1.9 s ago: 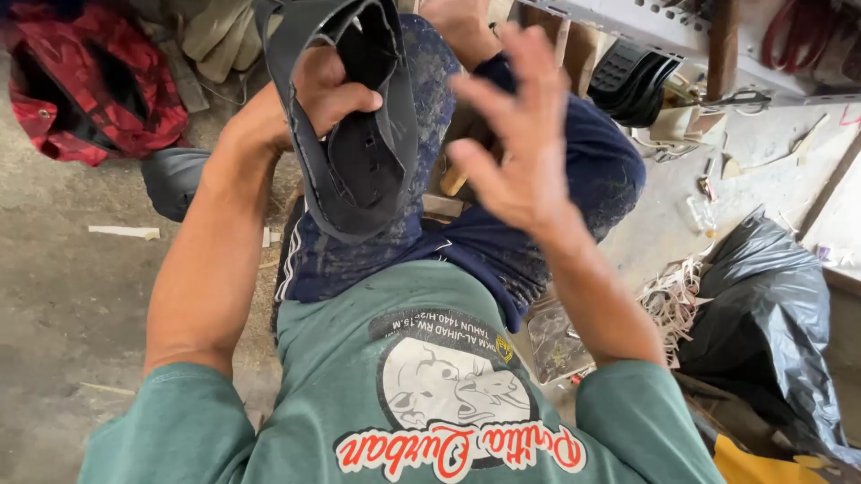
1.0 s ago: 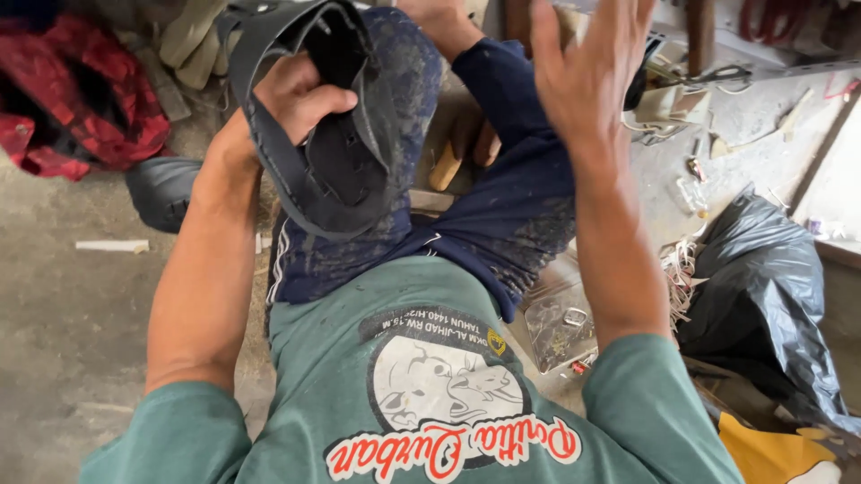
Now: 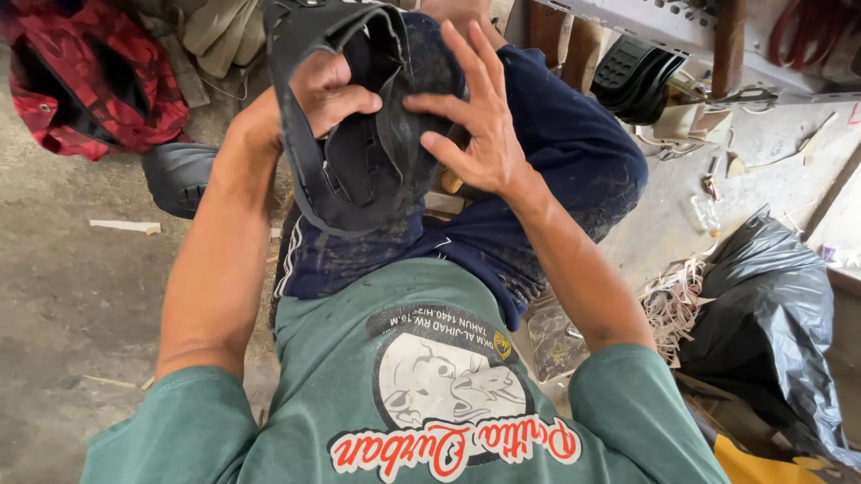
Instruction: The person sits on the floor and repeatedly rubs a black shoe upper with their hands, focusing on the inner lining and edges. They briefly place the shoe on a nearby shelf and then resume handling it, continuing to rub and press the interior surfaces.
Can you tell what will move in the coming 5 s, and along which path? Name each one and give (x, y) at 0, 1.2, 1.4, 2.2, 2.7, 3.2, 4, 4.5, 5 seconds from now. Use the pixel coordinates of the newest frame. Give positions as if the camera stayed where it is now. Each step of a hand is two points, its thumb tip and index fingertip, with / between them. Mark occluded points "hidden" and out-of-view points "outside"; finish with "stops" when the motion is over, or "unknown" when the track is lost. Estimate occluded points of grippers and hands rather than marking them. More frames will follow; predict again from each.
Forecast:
black shoe upper with heel strap: (350, 118) (336, 126) (334, 126) (328, 157) (352, 214) (375, 277) (312, 200) (371, 234) (354, 205)
left hand: (378, 103)/(328, 99) (377, 101)/(331, 106) (370, 111)/(328, 103) (362, 123)/(371, 164) (411, 173)/(425, 189) (445, 254)/(460, 254) (357, 155)/(364, 165) (423, 205)/(438, 172) (416, 167)/(411, 152)
right hand: (420, 138)/(405, 108) (406, 193)/(379, 150) (407, 206)/(383, 164) unknown

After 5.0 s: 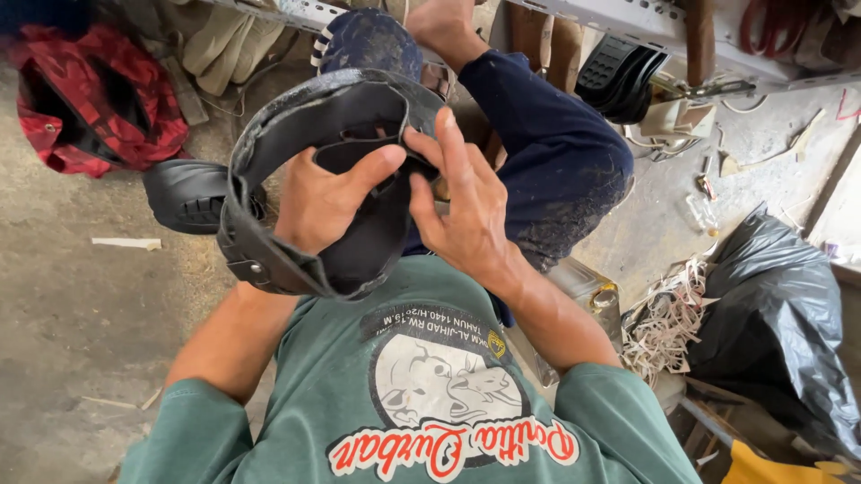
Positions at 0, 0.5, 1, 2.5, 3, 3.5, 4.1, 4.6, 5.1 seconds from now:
black shoe upper with heel strap: (334, 181) (312, 162) (292, 150) (301, 226) (278, 186) (294, 158) (301, 153) (304, 149) (313, 159)
left hand: (394, 144)/(389, 132) (365, 134)/(362, 136) (353, 130)/(349, 131) (383, 199)/(384, 193) (366, 148)/(344, 142) (347, 123)/(337, 103) (335, 110)/(329, 101) (336, 109)/(335, 109) (347, 111)/(342, 101)
right hand: (417, 172)/(451, 112) (541, 13)/outside (561, 29)/outside (475, 228)/(451, 208) (495, 193)/(487, 165) outside (407, 112)/(379, 76) (402, 138)/(375, 98) (381, 129)/(352, 74)

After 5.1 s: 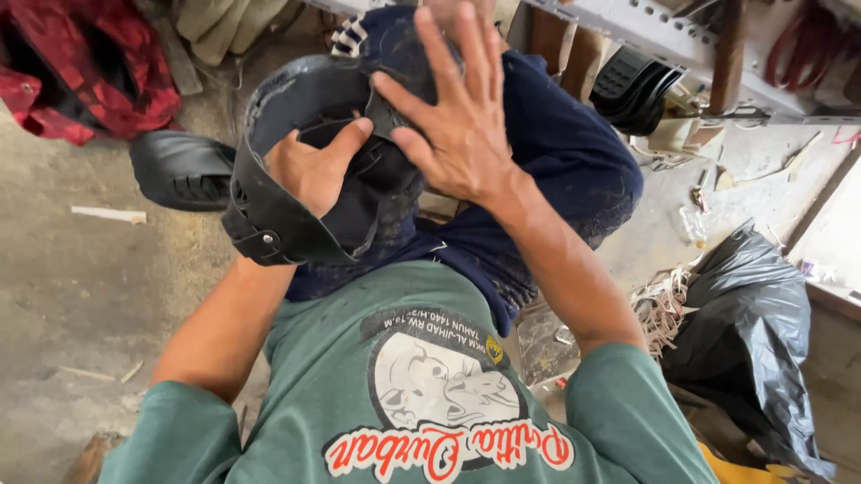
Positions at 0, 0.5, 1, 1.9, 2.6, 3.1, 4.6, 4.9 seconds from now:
black shoe upper with heel strap: (323, 161) (318, 155) (319, 153) (311, 122) (343, 196) (339, 206) (306, 140) (304, 141)
left hand: (363, 113)/(358, 101) (362, 107)/(331, 98) (349, 100)/(319, 83) (342, 81)/(334, 69) (396, 160)/(398, 130) (392, 171)/(395, 152) (335, 103)/(319, 69) (319, 98)/(301, 103)
right hand: (399, 137)/(372, 73) (475, 164)/(462, 125) unknown

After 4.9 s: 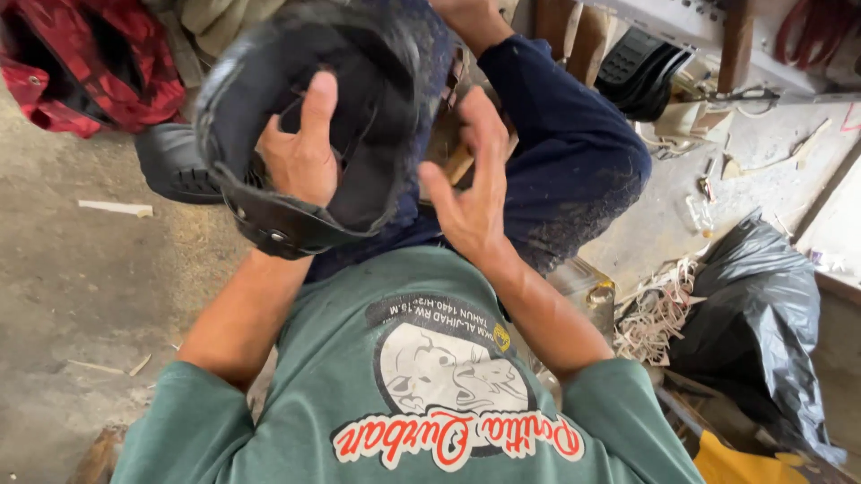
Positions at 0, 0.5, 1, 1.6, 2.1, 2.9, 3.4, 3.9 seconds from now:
black shoe upper with heel strap: (312, 128) (349, 123) (350, 127) (323, 98) (329, 92) (325, 102) stops
left hand: (327, 83)/(308, 92) (382, 117)/(375, 90) (385, 117)/(380, 107) (377, 99)/(363, 70) (376, 92)/(375, 70) (364, 90)/(358, 55) (365, 97)/(359, 66) (376, 100)/(374, 72)
right hand: (419, 172)/(458, 106) (437, 145)/(558, 84) (412, 145)/(487, 79) (574, 2)/outside outside (402, 162)/(375, 131) (526, 52)/(590, 2) unknown

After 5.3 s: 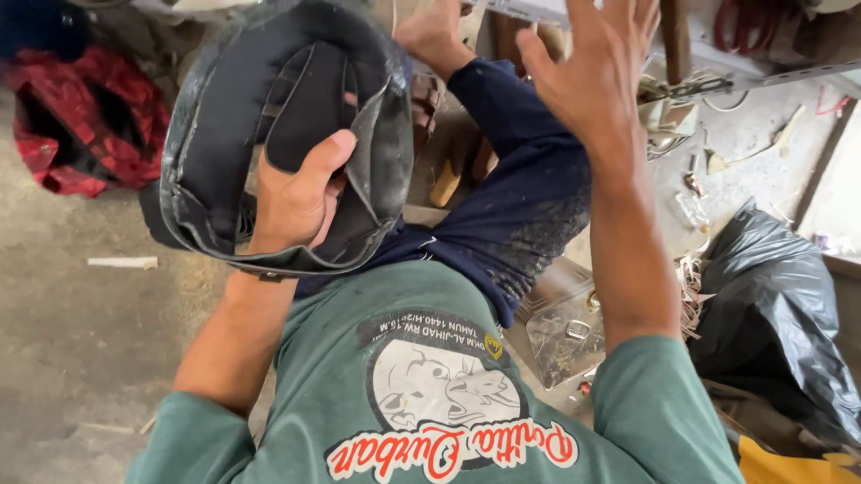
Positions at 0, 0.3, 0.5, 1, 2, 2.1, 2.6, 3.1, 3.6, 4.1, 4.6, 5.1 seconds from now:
black shoe upper with heel strap: (289, 137) (283, 136) (291, 128) (307, 142) (305, 139) (301, 138) (335, 138) (378, 174) (345, 165) (596, 91) (715, 4) outside
left hand: (345, 136)/(341, 97) (326, 126)/(318, 80) (338, 119)/(339, 85) (357, 135)/(369, 103) (314, 111)/(341, 89) (314, 112)/(347, 90) (342, 132)/(362, 112) (383, 169)/(408, 164) (361, 153)/(382, 140) (492, 170)/(477, 104) (394, 105)/(397, 109) (300, 102)/(290, 89)
right hand: (526, 32)/outside outside (521, 36)/(536, 20) (402, 208)/(379, 142) (430, 261)/(386, 210) (438, 223)/(394, 158) (472, 223)/(433, 174) (401, 135)/(408, 90) (454, 131)/(541, 34) (623, 129)/(718, 82) unknown

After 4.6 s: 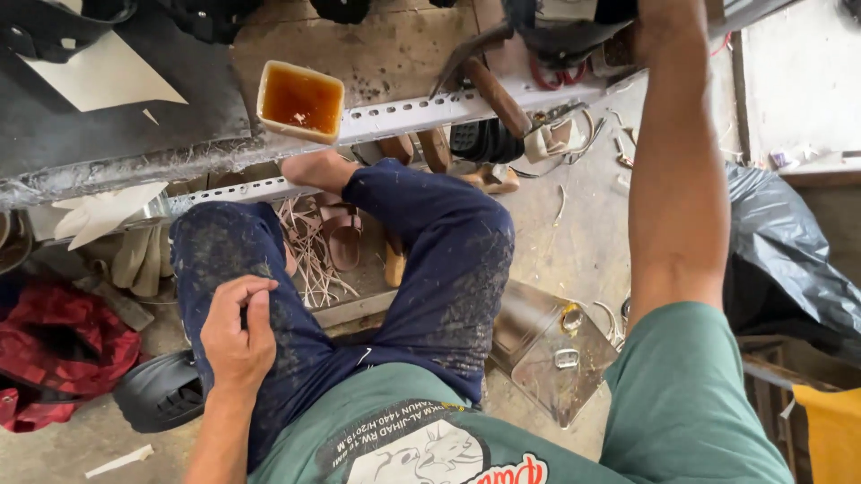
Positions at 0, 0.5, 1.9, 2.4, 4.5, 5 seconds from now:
black shoe upper with heel strap: (522, 71) outside outside stops
stack of black slotted shoe uppers: (161, 393) (161, 393) (170, 395) (132, 433) hidden hidden
left hand: (258, 293)/(269, 286) (167, 333)/(160, 320) (213, 377)/(195, 384) (100, 454)/(88, 449) unknown

